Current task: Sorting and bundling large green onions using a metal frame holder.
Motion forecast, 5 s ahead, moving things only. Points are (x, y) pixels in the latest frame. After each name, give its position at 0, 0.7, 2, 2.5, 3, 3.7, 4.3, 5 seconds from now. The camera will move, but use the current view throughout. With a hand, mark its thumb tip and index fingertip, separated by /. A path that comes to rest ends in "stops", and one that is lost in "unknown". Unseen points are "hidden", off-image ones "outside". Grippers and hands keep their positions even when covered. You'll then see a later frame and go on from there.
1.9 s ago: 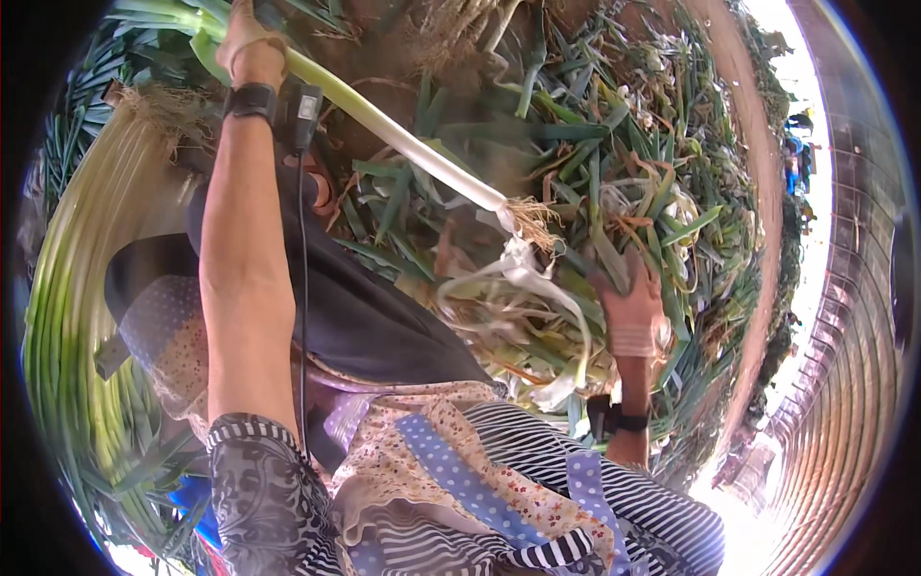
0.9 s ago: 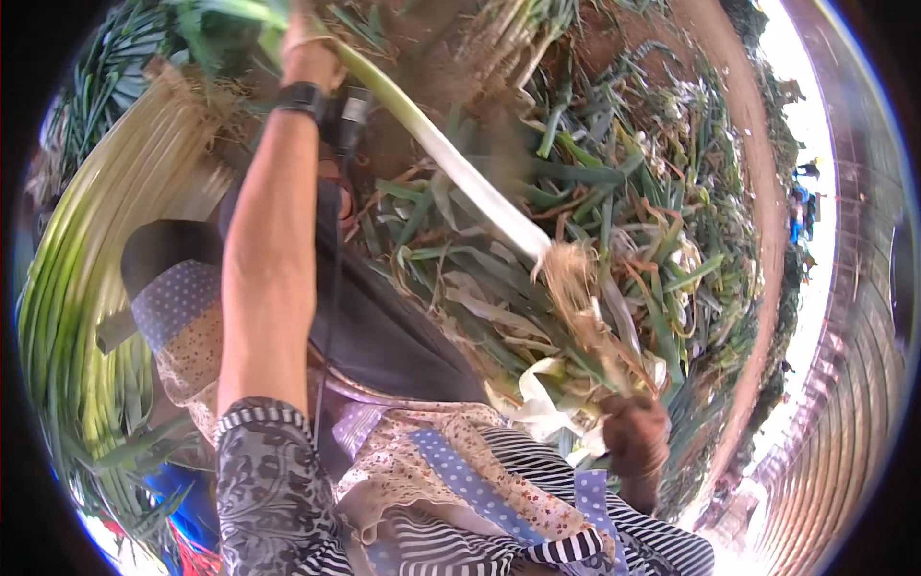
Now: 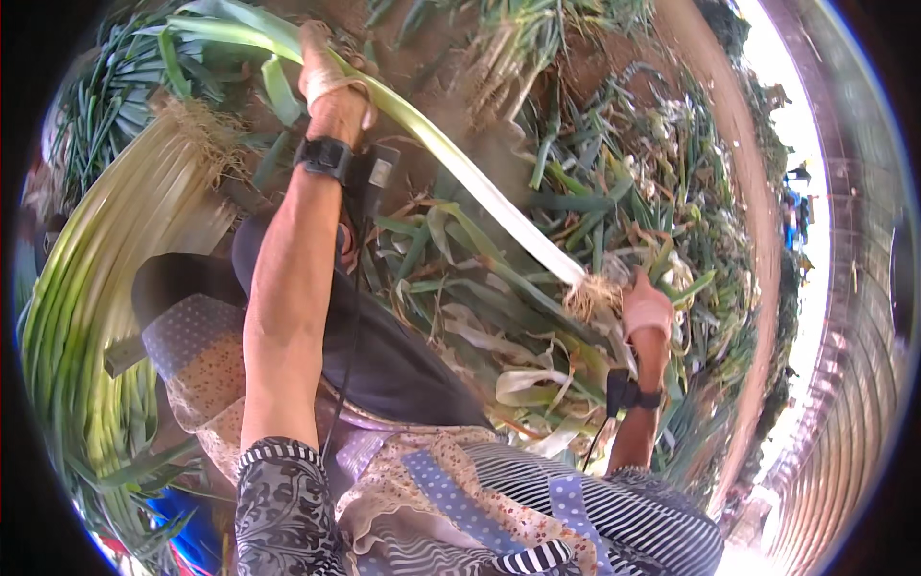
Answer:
long peeled green onion: (410, 122) (366, 90) hidden (40, 261) (48, 265) (74, 249) (69, 250) (82, 228)
left hand: (310, 22)/(332, 43) outside/(341, 15) unknown
right hand: (620, 281)/(636, 271) (629, 330)/(636, 316) (331, 75)/(325, 30) (150, 135)/(143, 124) (146, 151)/(131, 150) (150, 147)/(140, 149) (136, 162)/(139, 149) (157, 138)/(152, 126)

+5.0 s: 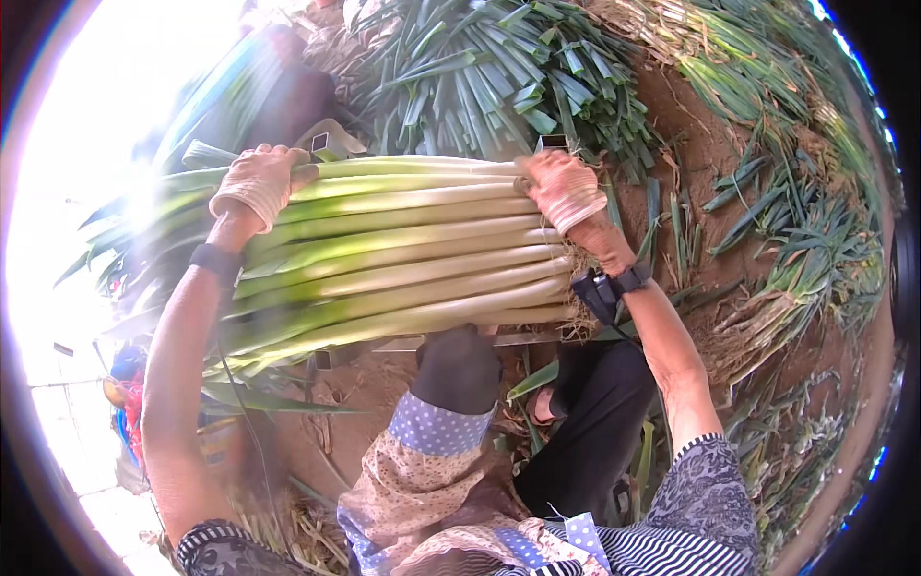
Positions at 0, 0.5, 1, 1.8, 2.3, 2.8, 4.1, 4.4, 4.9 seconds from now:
long peeled green onion: (381, 168) (395, 161) (371, 162) (319, 159) (326, 160) (326, 161) (357, 161) (381, 160) (349, 159)
left hand: (306, 178)/(302, 161) (301, 175)/(306, 158) (318, 167)/(308, 151) (276, 198)/(270, 173) (283, 210)/(277, 183) (278, 219)/(271, 180) (261, 211)/(261, 168) (264, 204)/(272, 168) (269, 199)/(280, 163)
right hand: (524, 181)/(524, 159) (554, 134)/(552, 119) (494, 163)/(492, 153) (506, 164)/(499, 156) (510, 170)/(500, 159) (511, 167)/(501, 156) (501, 155)/(500, 142) (515, 177)/(517, 170) (519, 187)/(526, 178)

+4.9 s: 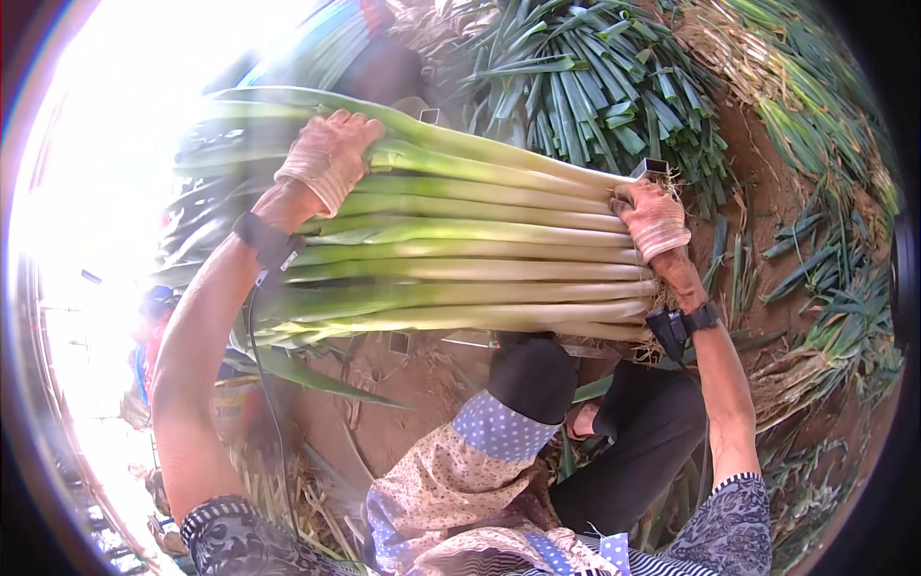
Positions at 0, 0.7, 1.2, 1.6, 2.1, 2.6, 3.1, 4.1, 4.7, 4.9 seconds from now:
long peeled green onion: (453, 141) (483, 143) (513, 152) (498, 149) (496, 151) (468, 137) (463, 140) (483, 152) (491, 156) (496, 150)
bundle of large green onions: (417, 242) (417, 242) (417, 242) (417, 242) (417, 242) (451, 235) (447, 236) (454, 236) (457, 239) (460, 232)
left hand: (360, 165)/(378, 130) (367, 162)/(383, 141) (388, 162)/(405, 137) (391, 166)/(396, 144) (401, 161)/(402, 146) (405, 164)/(407, 149) (412, 158)/(413, 140) (415, 159)/(418, 125) (416, 152)/(414, 127) (418, 144)/(418, 120)
right hand: (613, 203)/(620, 195) (613, 199)/(623, 174) (645, 181)/(645, 174) (618, 209)/(622, 196) (627, 228)/(619, 220) (595, 178)/(595, 153) (589, 180)/(585, 164) (588, 173)/(594, 157) (620, 201)/(620, 183) (619, 190)/(622, 174)

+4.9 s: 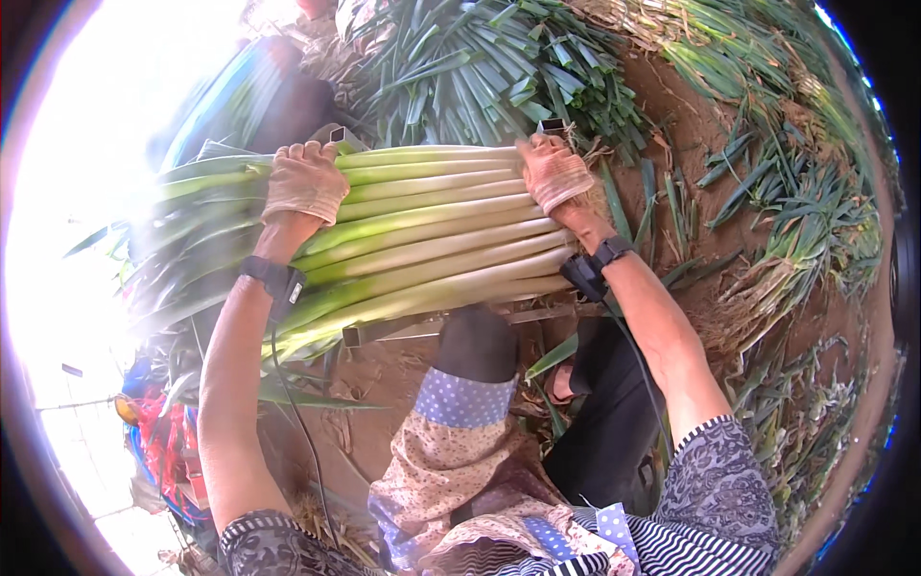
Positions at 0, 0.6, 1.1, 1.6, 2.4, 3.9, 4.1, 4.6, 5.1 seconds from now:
bundle of large green onions: (389, 238) (392, 260) (395, 268) (406, 277) (398, 273) (388, 277) (391, 282) (390, 289) (395, 291)
left hand: (334, 169)/(330, 147) (320, 214)/(319, 183) (345, 244)/(340, 205) (353, 252)/(346, 213) (353, 235)/(342, 205) (365, 227)/(342, 223) (363, 250)/(351, 230) (360, 236)/(352, 211) (359, 232)/(351, 210)
right hand: (526, 163)/(526, 148) (510, 201)/(521, 163) (512, 215)/(518, 181) (517, 222)/(523, 190) (491, 186)/(494, 170) (492, 197)/(497, 187) (494, 198)/(500, 191) (497, 208)/(499, 186) (497, 221)/(503, 191)

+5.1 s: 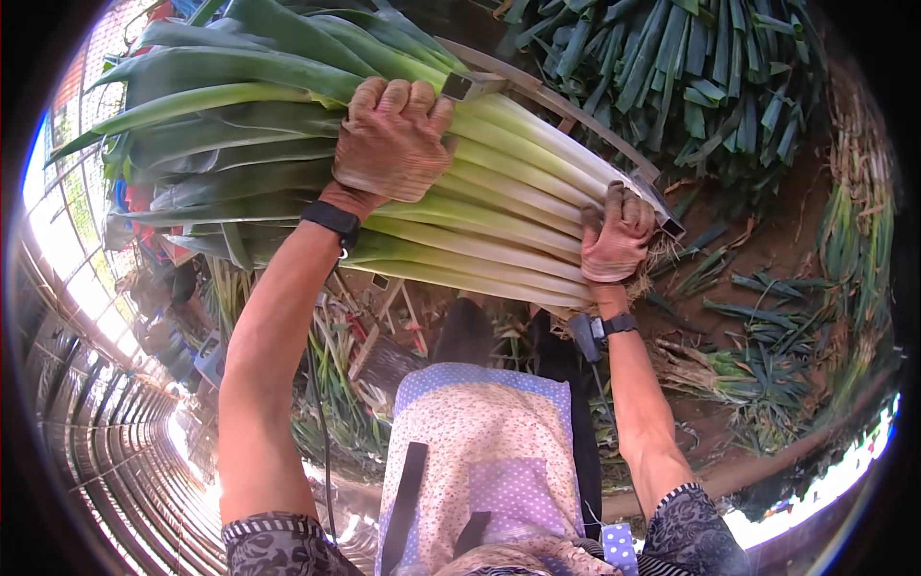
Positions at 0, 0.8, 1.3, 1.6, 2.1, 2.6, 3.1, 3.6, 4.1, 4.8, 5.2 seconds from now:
bundle of large green onions: (439, 187) (410, 150) (375, 141) (358, 151) (339, 156) (411, 128) (358, 142) (368, 136) (350, 138) (379, 131) (394, 132)
left hand: (438, 139)/(442, 106) (422, 212)/(420, 165) (329, 227)/(288, 201) (258, 230)/(231, 218) (153, 182)/(150, 170) (217, 256)/(242, 238) (214, 225)/(251, 193) (236, 233)/(233, 201) (184, 221)/(203, 193) (241, 179)/(240, 170) (247, 182)/(243, 181)
right hand: (584, 208)/(614, 186) (607, 211)/(630, 188) (619, 208)/(640, 185) (624, 205)/(641, 183) (629, 206)/(647, 186) (634, 213)/(654, 189) (629, 212)/(651, 187) (625, 214)/(648, 189) (631, 215)/(653, 191) (633, 216)/(660, 192) (631, 217)/(662, 194)

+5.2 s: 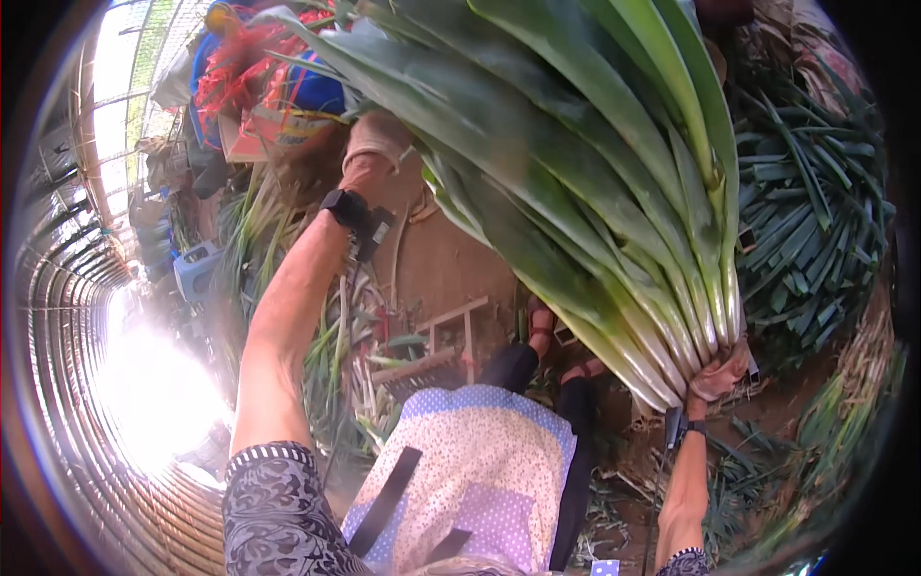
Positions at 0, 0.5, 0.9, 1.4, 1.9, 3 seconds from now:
bundle of large green onions: (612, 194) (637, 249) (654, 255) (661, 248) (679, 225) (643, 148)
left hand: (403, 128)/(393, 123) (367, 110)/(354, 92) (372, 113)/(363, 95) (388, 137)/(384, 119) (438, 332)/(445, 310) (441, 350)/(422, 350)
right hand: (720, 353)/(745, 345) (724, 350)/(746, 336) (729, 349)/(748, 337) (731, 348)/(749, 336) (740, 348)/(758, 334) (650, 394)/(667, 388)

